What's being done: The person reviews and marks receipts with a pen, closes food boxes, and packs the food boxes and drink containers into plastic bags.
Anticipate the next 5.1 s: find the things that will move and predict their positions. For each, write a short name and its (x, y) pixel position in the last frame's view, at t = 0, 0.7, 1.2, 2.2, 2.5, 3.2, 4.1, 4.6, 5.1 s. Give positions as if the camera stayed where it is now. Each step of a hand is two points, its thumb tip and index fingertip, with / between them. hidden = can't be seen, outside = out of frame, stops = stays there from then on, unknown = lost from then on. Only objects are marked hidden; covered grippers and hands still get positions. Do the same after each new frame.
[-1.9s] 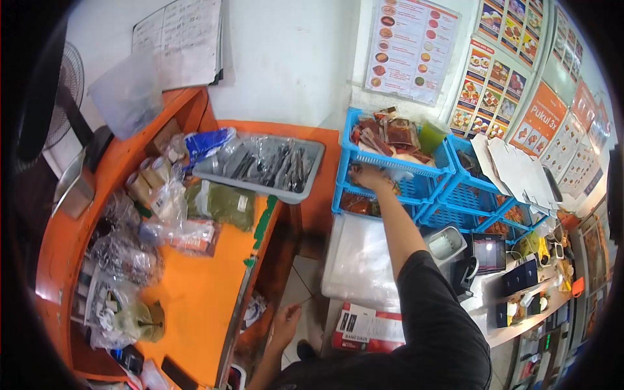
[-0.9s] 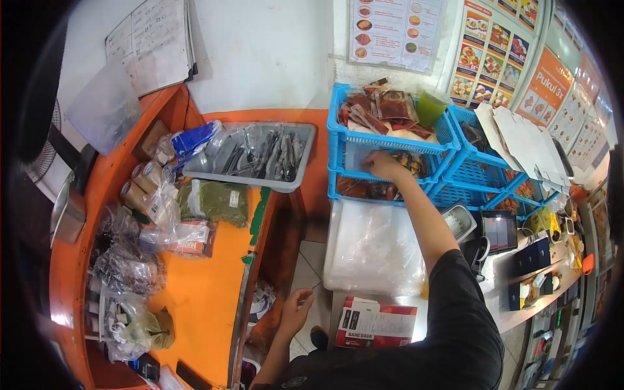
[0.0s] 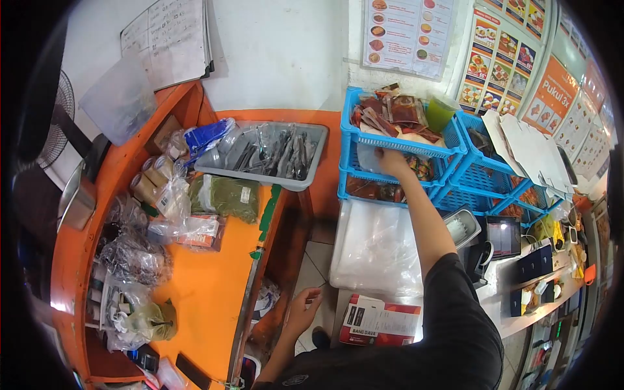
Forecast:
small clear plastic bag: hidden (361, 163) (363, 163) (340, 314) (386, 341) (423, 355) (428, 354) (432, 336) (459, 353)
left hand: (320, 299)/(319, 291) (318, 301)/(317, 293) (322, 303)/(320, 294) (327, 303)/(351, 291) (378, 305)/(384, 300) (402, 316)/(405, 334) (425, 335)/(420, 339) (435, 328)/(429, 338) (460, 348)/(441, 353)
right hand: (376, 150)/(378, 147) (375, 174)/(372, 167) (368, 180)/(369, 177) (359, 346)/(358, 343) (403, 354)/(403, 339) (439, 358)/(446, 339) (431, 338)/(430, 334) (435, 338)/(432, 336) (466, 361)/(456, 358)

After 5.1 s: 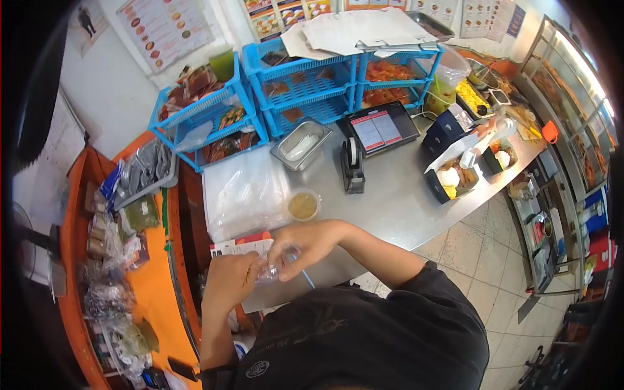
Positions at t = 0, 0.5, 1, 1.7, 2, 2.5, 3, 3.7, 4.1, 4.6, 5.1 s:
small clear plastic bag: (272, 267) (260, 273) (269, 300) (225, 278) (228, 288) (217, 307) (215, 301) (222, 266) (222, 279) (262, 279) (305, 251)
left hand: (264, 260)/(252, 270) (255, 253)/(238, 257) (264, 294)/(256, 303) (225, 295)/(216, 293) (210, 284)/(204, 277) (205, 316)/(215, 320) (214, 311)/(212, 306) (221, 295)/(209, 304) (191, 287)/(191, 303) (227, 280)/(239, 262) (296, 259)/(299, 248)
right hand: (283, 276)/(277, 273) (267, 280)/(269, 280) (256, 279)/(266, 284) (235, 262)/(236, 260) (228, 280)/(225, 278) (215, 290)/(211, 289) (218, 280)/(208, 279) (240, 251)/(250, 259) (254, 250)/(262, 254) (292, 256)/(279, 244) (323, 253)/(313, 227)

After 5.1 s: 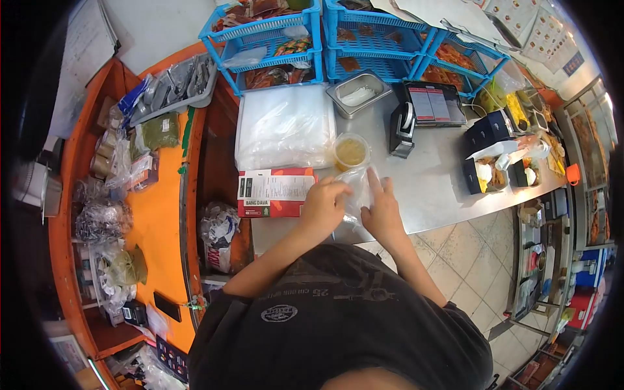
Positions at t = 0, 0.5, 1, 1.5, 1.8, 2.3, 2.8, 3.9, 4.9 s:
small clear plastic bag: (353, 197) (361, 215) (363, 209) (365, 204) (368, 202) (371, 199) (371, 199) (372, 210) (361, 209)
plastic cup of yellow drink: (350, 152) (350, 152) (373, 176) (366, 207) stops
left hand: (342, 203)/(348, 192) (337, 224)/(346, 203) (350, 212)/(349, 183) (346, 205)/(346, 195) (352, 188)/(350, 181) (353, 175)/(346, 177) (337, 178)/(335, 177) (372, 201)/(376, 178) (356, 208)/(353, 205)
right hand: (371, 204)/(369, 174) (381, 171)/(379, 153) (382, 196)/(370, 152) (382, 221)/(389, 205) (383, 213)/(379, 215) (400, 197)/(400, 198) (406, 192)/(407, 193) (377, 209)/(374, 203) (372, 178)/(356, 178)

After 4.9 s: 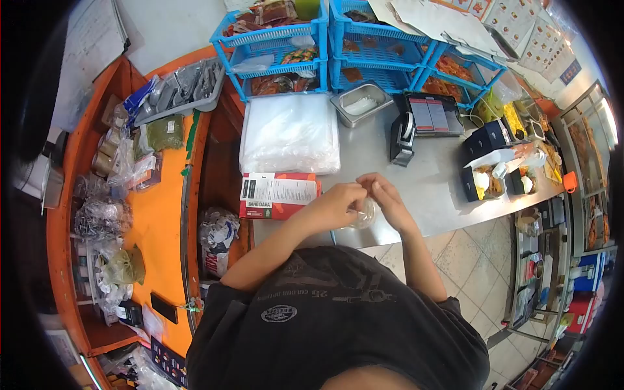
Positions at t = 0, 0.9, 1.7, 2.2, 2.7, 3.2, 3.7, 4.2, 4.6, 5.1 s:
small clear plastic bag: (364, 212) (363, 204) (367, 211) (367, 205) (368, 207) (358, 211) (371, 204) (368, 200) (355, 196) (356, 196)
plastic cup of yellow drink: (364, 213) (364, 213) (364, 213) (364, 213) (364, 213) (364, 213) (364, 213) (368, 198) (352, 200) (356, 197)
red food box with receipt: (279, 196) (279, 196) (279, 196) (279, 196) (279, 196) (279, 196) (279, 196) (279, 196) (279, 196) (294, 197)
left hand: (359, 211)/(356, 207) (359, 190)/(351, 187) (359, 192)/(348, 204) (367, 188)/(365, 184) (368, 192)/(366, 191) (351, 202)/(347, 200) (362, 192)/(359, 207) (361, 176)/(365, 189) (250, 146)/(262, 146) (263, 189)/(256, 175)
right hand: (374, 181)/(359, 182) (380, 188)/(380, 186) (395, 194)/(397, 205) (372, 189)/(370, 191) (377, 187)/(370, 179) (377, 194)/(378, 194) (386, 172)/(390, 192) (369, 194)/(383, 168) (350, 207)/(361, 175) (338, 182)/(340, 155)

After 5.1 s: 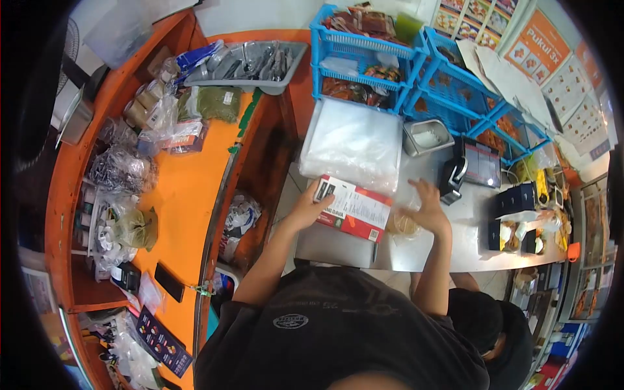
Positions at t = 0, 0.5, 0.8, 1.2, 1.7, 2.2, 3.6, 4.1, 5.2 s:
large clear plastic bag: hidden (350, 146) (349, 147) (350, 146) (278, 157) (314, 167) (368, 217) (371, 198) (377, 193)
left hand: (332, 195)/(325, 178) (276, 200)/(276, 194) (270, 205)/(274, 202) (265, 207)/(269, 203) (267, 171)/(233, 120) (287, 161)/(299, 153) (334, 214)/(320, 217) (261, 179)/(253, 186) (350, 183)/(351, 183)
right hand: (402, 208)/(411, 183) (348, 153)/(356, 146) (344, 156)/(353, 150) (354, 145)/(359, 146) (280, 122)/(291, 147) (359, 228)/(308, 186) (371, 216)/(379, 220) (462, 205)/(459, 205) (478, 212)/(496, 204)

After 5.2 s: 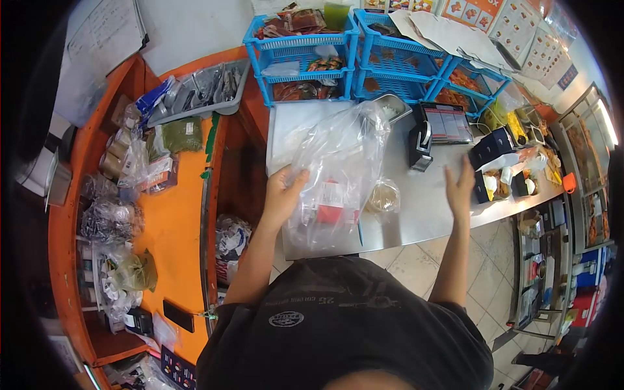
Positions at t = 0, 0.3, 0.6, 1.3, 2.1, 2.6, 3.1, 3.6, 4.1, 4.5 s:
large clear plastic bag: (336, 175) (367, 166) (356, 178) (478, 188) (431, 194) (424, 198) (429, 190) stops
left hand: (307, 173)/(309, 173) (329, 175)/(323, 173) (308, 177)/(302, 175) (435, 188)/(429, 180) (418, 202)/(416, 192) (412, 207)/(411, 185) (435, 191)/(437, 178) (303, 200)/(296, 188) stops
right hand: (449, 167)/(466, 154) (395, 192)/(403, 174) (394, 193)/(402, 178) (513, 199)/(525, 187) (455, 207)/(456, 194) (440, 212)/(441, 184) (446, 200)/(446, 187) (362, 205)/(350, 205) (363, 229)/(358, 230) (364, 234)/(368, 235)

